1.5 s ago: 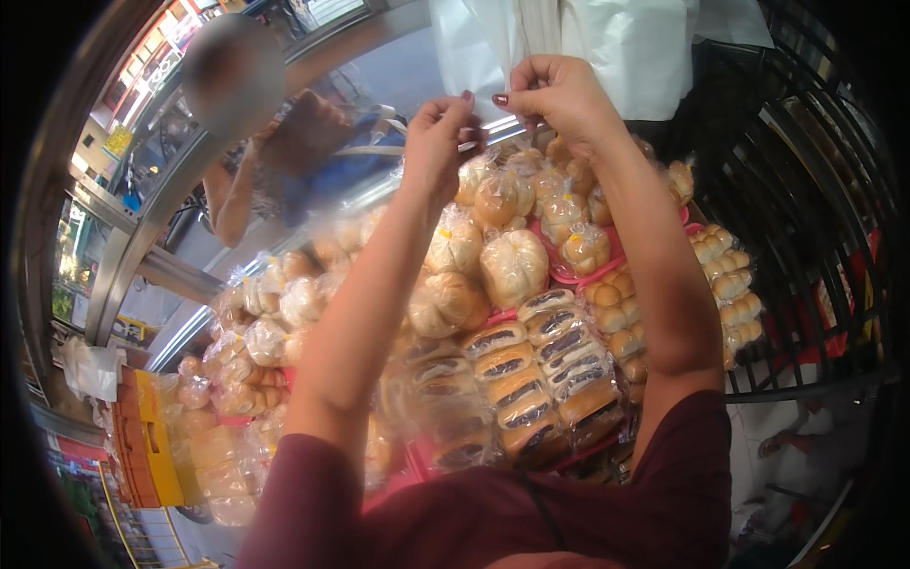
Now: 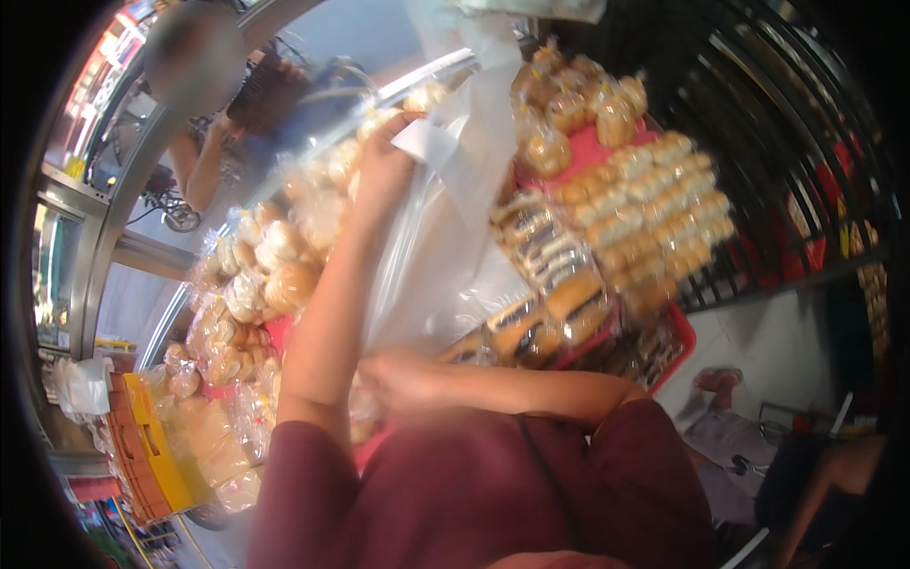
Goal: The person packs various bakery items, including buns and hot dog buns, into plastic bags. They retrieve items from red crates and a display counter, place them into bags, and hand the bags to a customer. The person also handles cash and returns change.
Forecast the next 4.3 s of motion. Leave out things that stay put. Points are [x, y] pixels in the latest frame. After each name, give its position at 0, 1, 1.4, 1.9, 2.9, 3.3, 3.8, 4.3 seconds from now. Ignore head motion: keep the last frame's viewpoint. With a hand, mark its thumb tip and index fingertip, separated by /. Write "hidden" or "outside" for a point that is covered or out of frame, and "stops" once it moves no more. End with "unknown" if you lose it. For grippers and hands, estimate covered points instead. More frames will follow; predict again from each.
translucent white plastic bag: [441, 228] [687, 457] [748, 465] [801, 414] [870, 313] [878, 336] [883, 381] hidden
left hand: [427, 142]/[432, 120] [716, 432]/[721, 427] [790, 431]/[797, 428] [794, 443]/[799, 436] [870, 333]/[867, 331] [879, 348]/[876, 345] [885, 373]/[884, 372] unknown
right hand: [383, 388]/[377, 389] [672, 500]/[681, 494] [742, 491]/[741, 487] [795, 454]/[798, 445] [869, 334]/[869, 333] [879, 347]/[878, 345] [885, 375]/[883, 373] unknown

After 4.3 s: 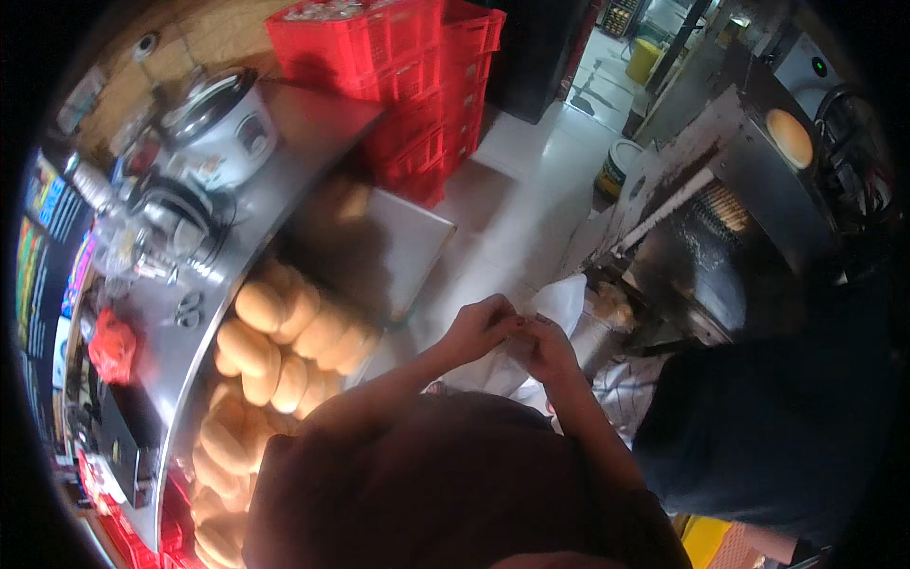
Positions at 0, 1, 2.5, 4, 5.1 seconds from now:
translucent white plastic bag: [533, 330] [607, 131] [430, 9] [416, 39] [427, 19]
wrapped pack of buns: hidden hidden hidden [333, 26] outside
left hand: [514, 320]/[509, 319] [598, 121]/[593, 127] outside [332, 14]/[314, 18] outside
right hand: [519, 322]/[513, 317] [596, 131]/[597, 129] [465, 13]/[459, 13] [432, 18]/[425, 15] outside/[421, 3]

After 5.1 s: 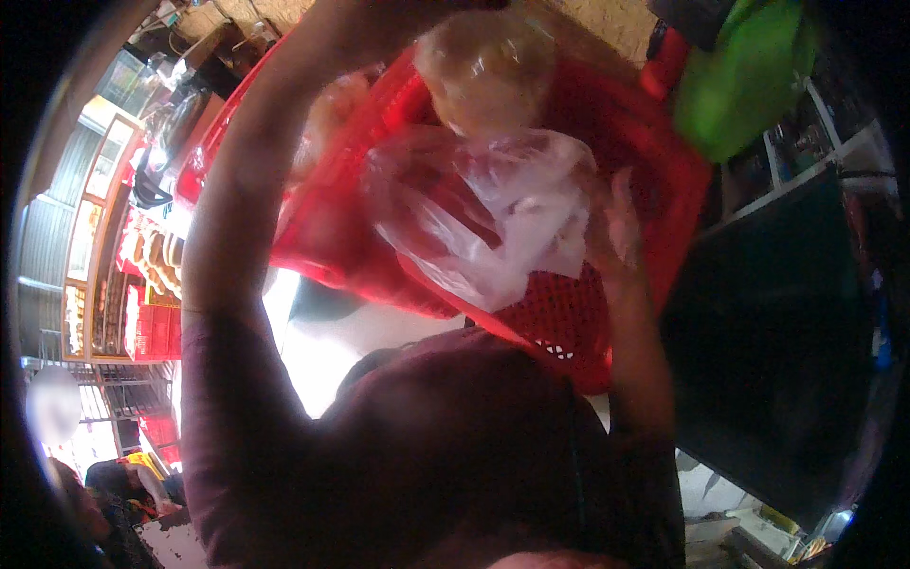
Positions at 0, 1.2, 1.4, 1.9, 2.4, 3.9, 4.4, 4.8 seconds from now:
translucent white plastic bag: [483, 213] [545, 229] [599, 247] [599, 216] [560, 224] [573, 235] [568, 231] [553, 228]
wrapped pack of buns: [486, 71] [611, 204] [562, 183] [547, 168] [508, 209] [505, 208] stops
wrapped pack of buns: [418, 33] [418, 33] [418, 33] [418, 33] [418, 33] [560, 101] [596, 230] [547, 233]
wrapped pack of buns: hidden hidden hidden hidden [346, 29] [346, 29] [346, 29] [374, 34]
left hand: [488, 7]/outside [598, 241]/[610, 177] [585, 234]/[604, 187] [502, 226]/[517, 190] [551, 55]/[543, 39] [578, 94]/[556, 38] [589, 234]/[608, 210] [447, 27]/[441, 19]
right hand: [626, 177]/[574, 158] [677, 219]/[685, 166] [736, 280]/[753, 220] [736, 258]/[762, 210] [658, 242]/[650, 208] [653, 256]/[690, 202] [678, 255]/[706, 191] [657, 275]/[683, 227]

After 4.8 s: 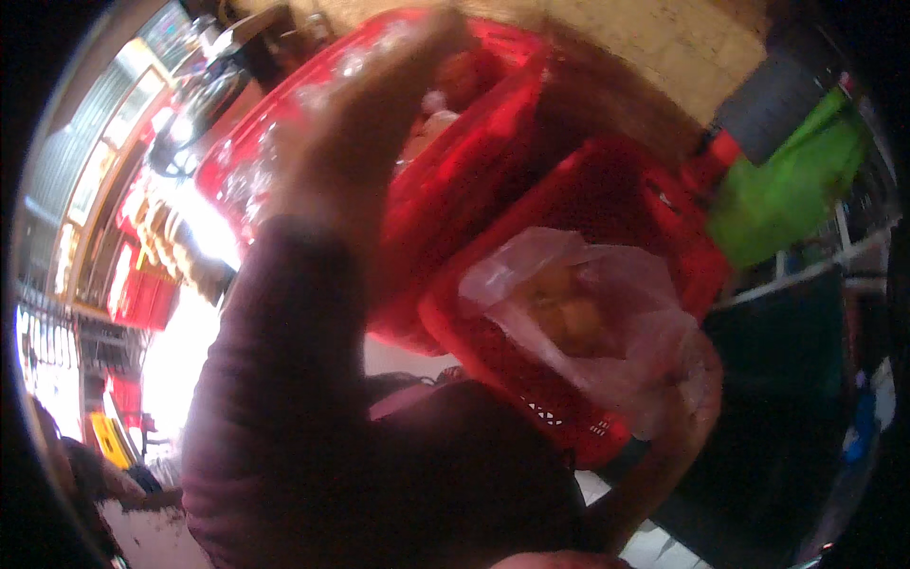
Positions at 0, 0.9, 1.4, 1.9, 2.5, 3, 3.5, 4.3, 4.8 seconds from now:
translucent white plastic bag: [586, 320] [588, 330] [595, 352] [578, 335] [579, 310] [590, 316] [567, 329] [622, 356] [575, 326]
wrapped pack of buns: [540, 289] [551, 291] [567, 312] [530, 303] [500, 284] hidden hidden hidden hidden
wrapped pack of buns: [452, 68] [557, 269] [593, 369] [578, 315] [572, 322] [581, 314] [598, 336] hidden hidden
wrapped pack of buns: hidden hidden hidden hidden [398, 57] [391, 49] [670, 289] [590, 302] [581, 347]
right hand: [670, 385]/[702, 342] [684, 392]/[715, 342] [681, 412]/[723, 351] [672, 396]/[701, 329] [671, 360]/[678, 345] [716, 399]/[716, 363] [702, 358]/[691, 324] [705, 361]/[712, 326] [540, 254]/[557, 256]

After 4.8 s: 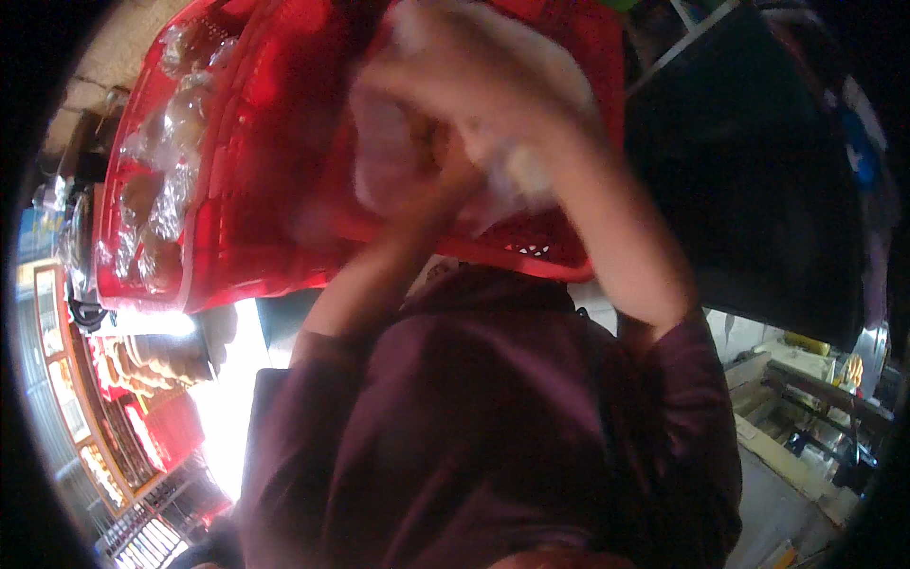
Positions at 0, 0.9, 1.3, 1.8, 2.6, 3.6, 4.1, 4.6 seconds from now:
translucent white plastic bag: [462, 128] [483, 144] [479, 152] [459, 132] [439, 157] [440, 150] [437, 148] [453, 155]
wrapped pack of buns: [498, 154] [496, 144] [492, 151] [471, 142] [454, 148] [445, 149] [440, 145] hidden
wrapped pack of buns: hidden hidden hidden hidden [207, 123] [207, 123] [203, 91] [499, 64]
left hand: [519, 109]/[507, 80] [525, 113]/[533, 96] [382, 132]/[391, 111] [333, 1]/outside [208, 101]/[211, 66] [275, 83]/[275, 58] [191, 62]/[182, 41] [479, 100]/[424, 25]
right hand: [368, 83]/[396, 78] [709, 126]/[649, 74] [632, 177]/[603, 72] [457, 167]/[456, 138] [488, 95]/[495, 84] [464, 106]/[459, 105] [475, 75]/[477, 67] [641, 33]/[583, 6]

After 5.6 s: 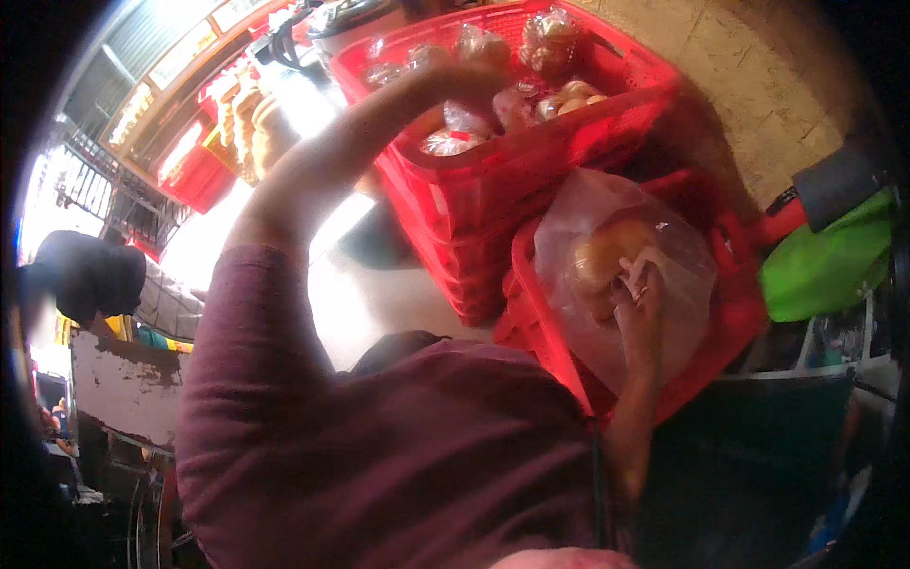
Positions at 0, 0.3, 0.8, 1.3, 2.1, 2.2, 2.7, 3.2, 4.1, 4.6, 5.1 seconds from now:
translucent white plastic bag: [623, 273] [626, 275] [625, 280] [625, 290] [628, 289] [631, 283] [623, 279] [626, 285] [619, 293] [620, 283] [621, 293]
wrapped pack of buns: [611, 259] [624, 256] [625, 263] [624, 270] [628, 266] [627, 264] [619, 260] [626, 265] [606, 274] [613, 254] hidden
wrapped pack of buns: [523, 108] [523, 108] [523, 102] [583, 74] [674, 138] [608, 81] [553, 80] hidden hidden hidden hidden
wrapped pack of buns: [452, 141] [452, 141] [452, 141] [452, 141] [452, 141] [452, 141] [446, 143] [629, 136] [662, 257] [695, 288] [685, 275]
left hand: [515, 117]/[526, 92] [527, 75]/[529, 68] [553, 135]/[557, 120] [515, 19]/[535, 2] [687, 136]/[691, 54] [635, 56]/outside [462, 113]/[472, 81] [580, 6]/outside [660, 250]/[666, 189] [674, 264]/[674, 244] [688, 287]/[688, 212]
right hand: [621, 283]/[638, 260] [672, 287]/[695, 255] [673, 289]/[692, 256] [679, 307]/[677, 282] [635, 305]/[660, 281] [636, 298]/[661, 274] [658, 298]/[689, 271] [674, 319]/[679, 273] [666, 282]/[676, 273] [682, 312]/[695, 297] [701, 297]/[721, 284]

